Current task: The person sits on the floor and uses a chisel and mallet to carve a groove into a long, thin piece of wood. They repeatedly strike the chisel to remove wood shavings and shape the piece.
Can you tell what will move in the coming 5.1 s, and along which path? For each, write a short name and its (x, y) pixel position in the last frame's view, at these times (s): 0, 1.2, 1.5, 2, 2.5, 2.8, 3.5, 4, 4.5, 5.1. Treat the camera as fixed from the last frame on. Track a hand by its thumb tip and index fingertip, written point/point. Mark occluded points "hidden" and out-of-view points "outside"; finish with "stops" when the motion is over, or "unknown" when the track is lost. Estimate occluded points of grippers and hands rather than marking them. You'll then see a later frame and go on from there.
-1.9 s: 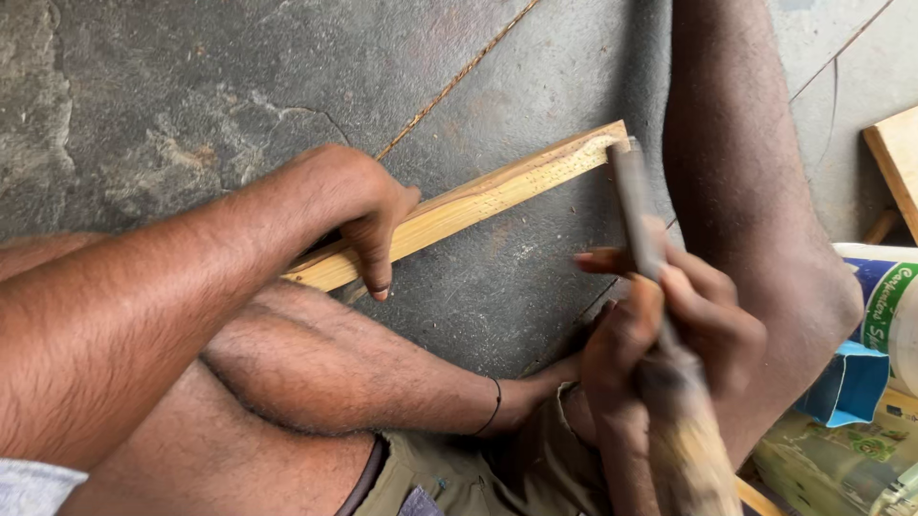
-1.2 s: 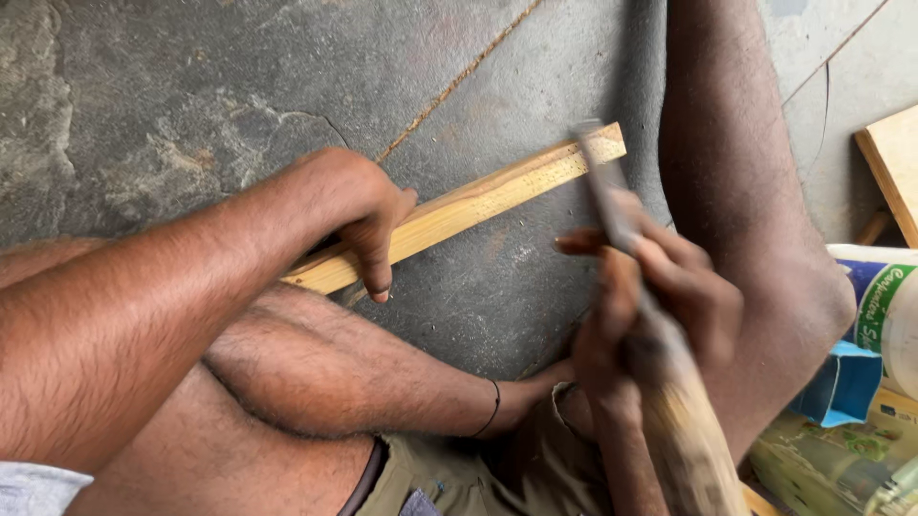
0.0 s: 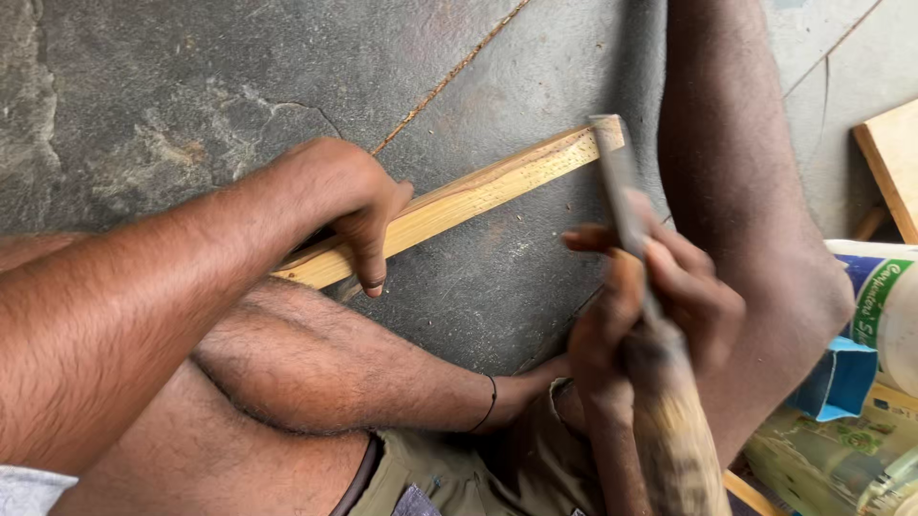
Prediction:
chisel with wooden handle: (658, 358) (667, 380) (643, 349) (663, 353) (625, 328) (656, 350) (661, 349) (637, 329) (629, 319) (678, 370)
left hand: (369, 300)/(394, 191) (361, 296)/(389, 194) (361, 300)/(387, 200) (360, 296)/(395, 180) (358, 303)/(391, 198) (358, 298)/(390, 197) (363, 299)/(392, 197) (361, 297)/(386, 195) (359, 296)/(385, 194) (359, 298)/(381, 207)
right hand: (605, 266)/(623, 249) (640, 288)/(656, 278) (600, 270)/(620, 258) (630, 263)/(635, 251) (548, 228)/(571, 232) (622, 262)/(652, 249) (631, 258)/(641, 251) (578, 233)/(596, 231) (550, 220)/(567, 220) (647, 261)/(657, 227)

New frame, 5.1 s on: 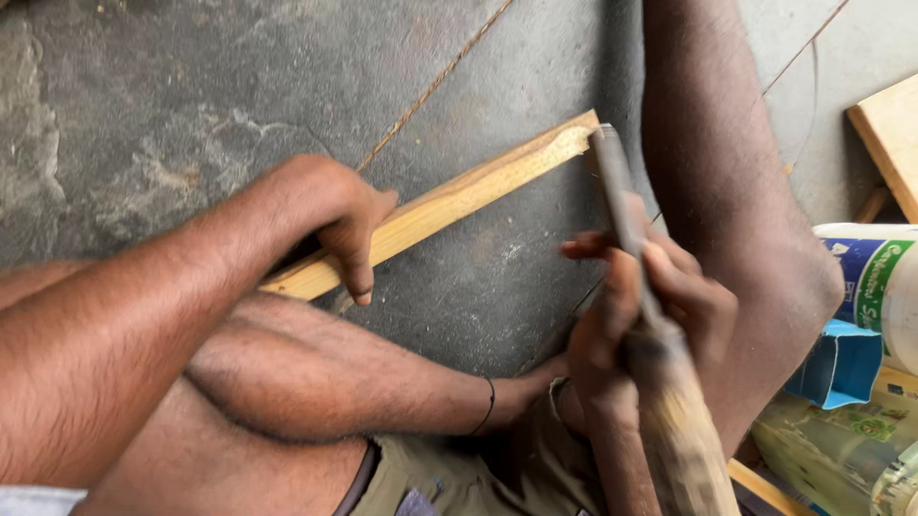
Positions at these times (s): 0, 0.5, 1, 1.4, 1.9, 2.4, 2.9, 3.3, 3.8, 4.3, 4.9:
chisel with wooden handle: (658, 358) (609, 332) (636, 335) (629, 330) (669, 353) (624, 329) (687, 302) (697, 321) (585, 361) (556, 357) (526, 379)
long thin wooden strip: (430, 211) (436, 215) (434, 214) (437, 209) (438, 209) (443, 207) (432, 211) (427, 196) (439, 198) (449, 203) (438, 214)
left hand: (358, 306)/(378, 218) (359, 312)/(388, 194) (363, 308)/(386, 203) (364, 306)/(383, 213) (366, 303)/(389, 190) (364, 302)/(383, 205) (371, 289)/(364, 217) (390, 247)/(399, 192) (390, 261)/(404, 190) (385, 283)/(376, 216) (377, 271)/(360, 194)
right hand: (622, 253)/(631, 220) (536, 246)/(556, 236) (579, 243)/(593, 228) (570, 248)/(584, 239) (629, 266)/(645, 257) (550, 242)/(566, 231) (601, 244)/(633, 213) (614, 251)/(641, 242) (514, 308)/(538, 294) (491, 301)/(512, 288) (459, 321)/(477, 295)

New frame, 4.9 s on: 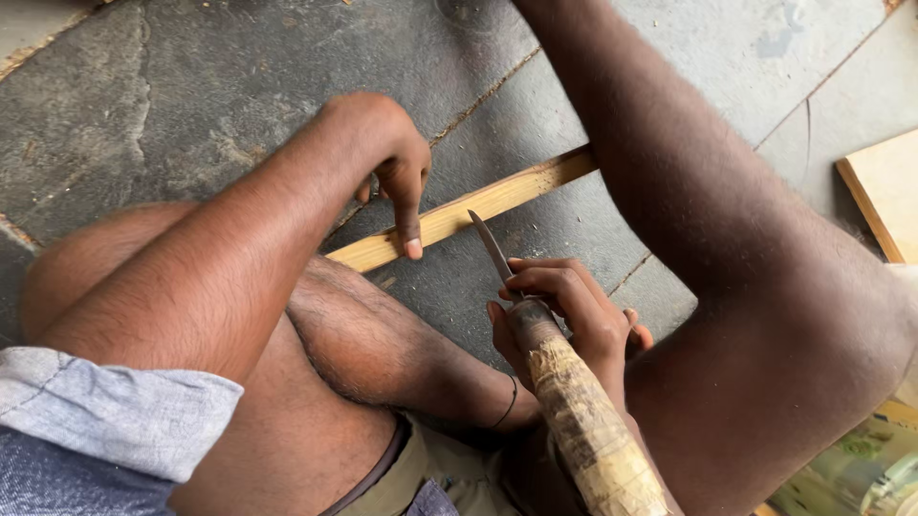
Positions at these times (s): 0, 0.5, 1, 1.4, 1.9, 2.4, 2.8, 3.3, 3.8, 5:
chisel with wooden handle: (552, 358) (568, 341) (578, 346) (576, 349) (595, 354) (593, 365) (586, 356) (576, 358) (552, 340) (559, 353)
long thin wooden strip: (488, 202) (456, 201) stops
left hand: (412, 263)/(397, 198) (447, 153)/(440, 83) (450, 140)/(438, 64) (451, 139)/(438, 61) (449, 132)/(433, 63) (450, 127)/(434, 61) (448, 132)/(436, 60) (459, 132)/(444, 58) (458, 134)/(446, 59) (445, 134)/(428, 64)
right hand: (493, 305)/(513, 280) (494, 288)/(527, 261) (525, 267)/(539, 272) (519, 280)/(538, 282) (549, 282)/(571, 287) (551, 291)/(576, 294) (534, 280)/(552, 277) (525, 283)/(537, 280) (501, 268)/(513, 260) (506, 271)/(523, 275)

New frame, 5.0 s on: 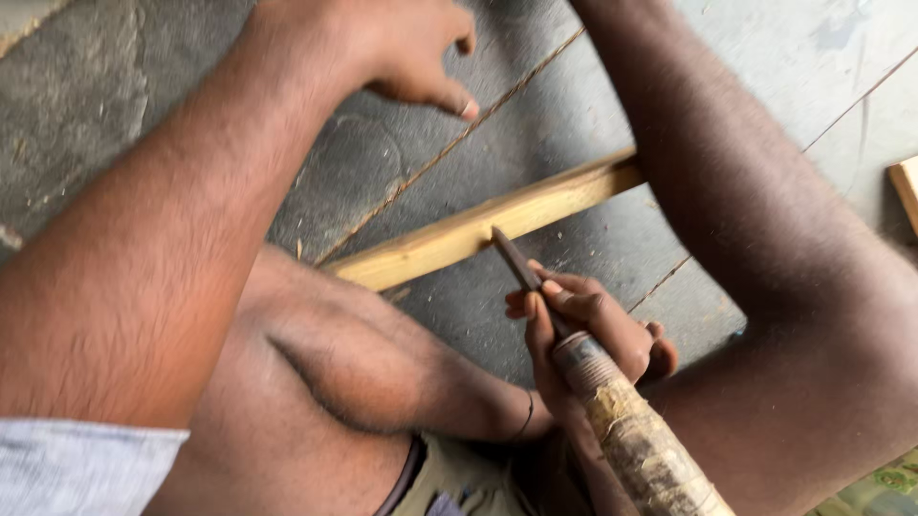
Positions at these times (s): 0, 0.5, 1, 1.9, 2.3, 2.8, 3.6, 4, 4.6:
chisel with wooden handle: (595, 378) (619, 373) (651, 423) (578, 366) (593, 355) (619, 369) (669, 404) (670, 412) (628, 369)
left hand: (468, 119)/(450, 37) (463, 112)/(446, 28) (464, 110)/(444, 31) (459, 128)/(446, 46) (460, 131)/(446, 49) (457, 120)/(440, 45) (451, 105)/(432, 23) (458, 104)/(438, 25) (466, 118)/(457, 30)
right hand: (535, 281)/(555, 286) (562, 294)/(584, 290) (601, 325)/(624, 312) (522, 272)/(538, 271) (534, 265)/(553, 266) (570, 281)/(584, 273) (627, 313)/(641, 288) (619, 307)/(629, 288) (568, 279)/(588, 272)

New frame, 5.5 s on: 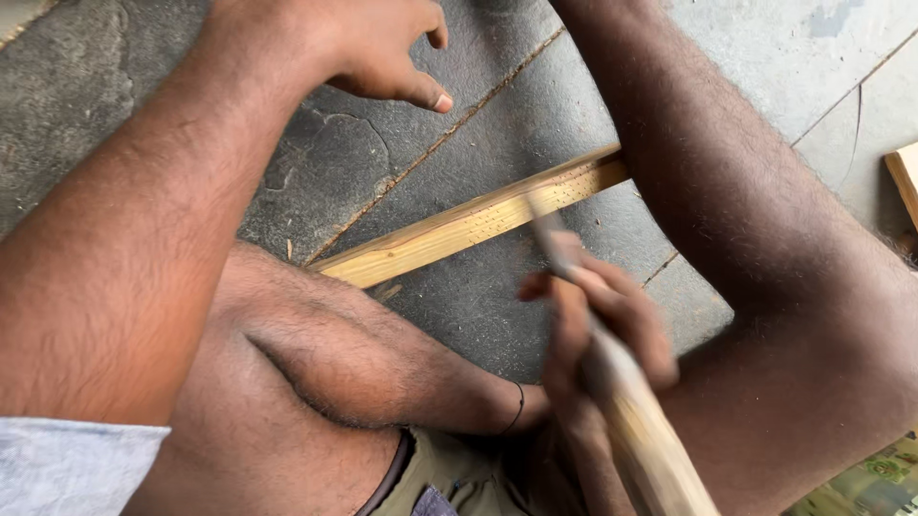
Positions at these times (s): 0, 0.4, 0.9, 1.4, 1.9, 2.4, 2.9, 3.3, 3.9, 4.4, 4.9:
chisel with wooden handle: (614, 373) (599, 360) (592, 349) (619, 378) (596, 356) (632, 359) (626, 374) (592, 358) (636, 371) (589, 345) (760, 355)
left hand: (430, 109)/(410, 30) (431, 113)/(411, 32) (433, 131)/(421, 45) (417, 119)/(398, 43) (433, 116)/(416, 39) (439, 121)/(425, 41) (430, 115)/(416, 38) (429, 115)/(411, 38) (424, 120)/(407, 43) (430, 128)/(417, 46) (502, 210)/(488, 187)
right hand: (563, 293)/(586, 286) (557, 276)/(575, 267) (532, 257)/(547, 258) (573, 289)/(595, 273) (541, 271)/(552, 261) (576, 273)/(586, 272) (577, 298)/(596, 295) (534, 271)/(548, 261) (589, 282)/(610, 269) (523, 266)/(532, 254) (668, 249)/(710, 248)

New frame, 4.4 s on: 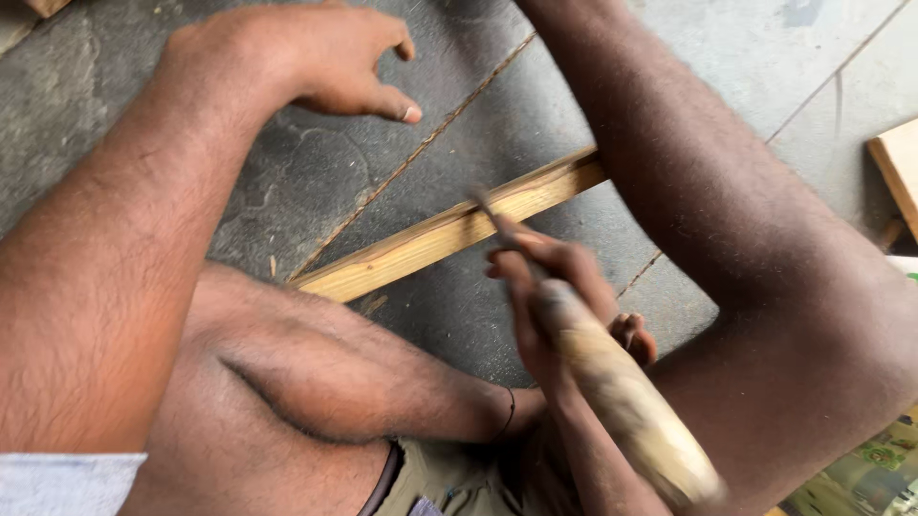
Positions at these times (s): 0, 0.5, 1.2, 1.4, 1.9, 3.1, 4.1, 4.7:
chisel with wooden handle: (584, 341) (757, 350) (655, 324) (656, 362) (612, 332) (658, 340) (633, 346) (686, 355)
left hand: (419, 124)/(403, 39) (495, 205)/(480, 182) (447, 146)/(427, 146) (408, 130)/(413, 86) (413, 131)/(416, 74) (424, 50)/outside (361, 124)/(424, 62) (382, 132)/(411, 53)
right hand: (516, 263)/(525, 250) (662, 243)/(704, 240) (574, 261)/(597, 250) (597, 284)/(631, 278) (541, 257)/(564, 255) (588, 258)/(618, 257) (560, 272)/(577, 265) (611, 272)/(639, 273)

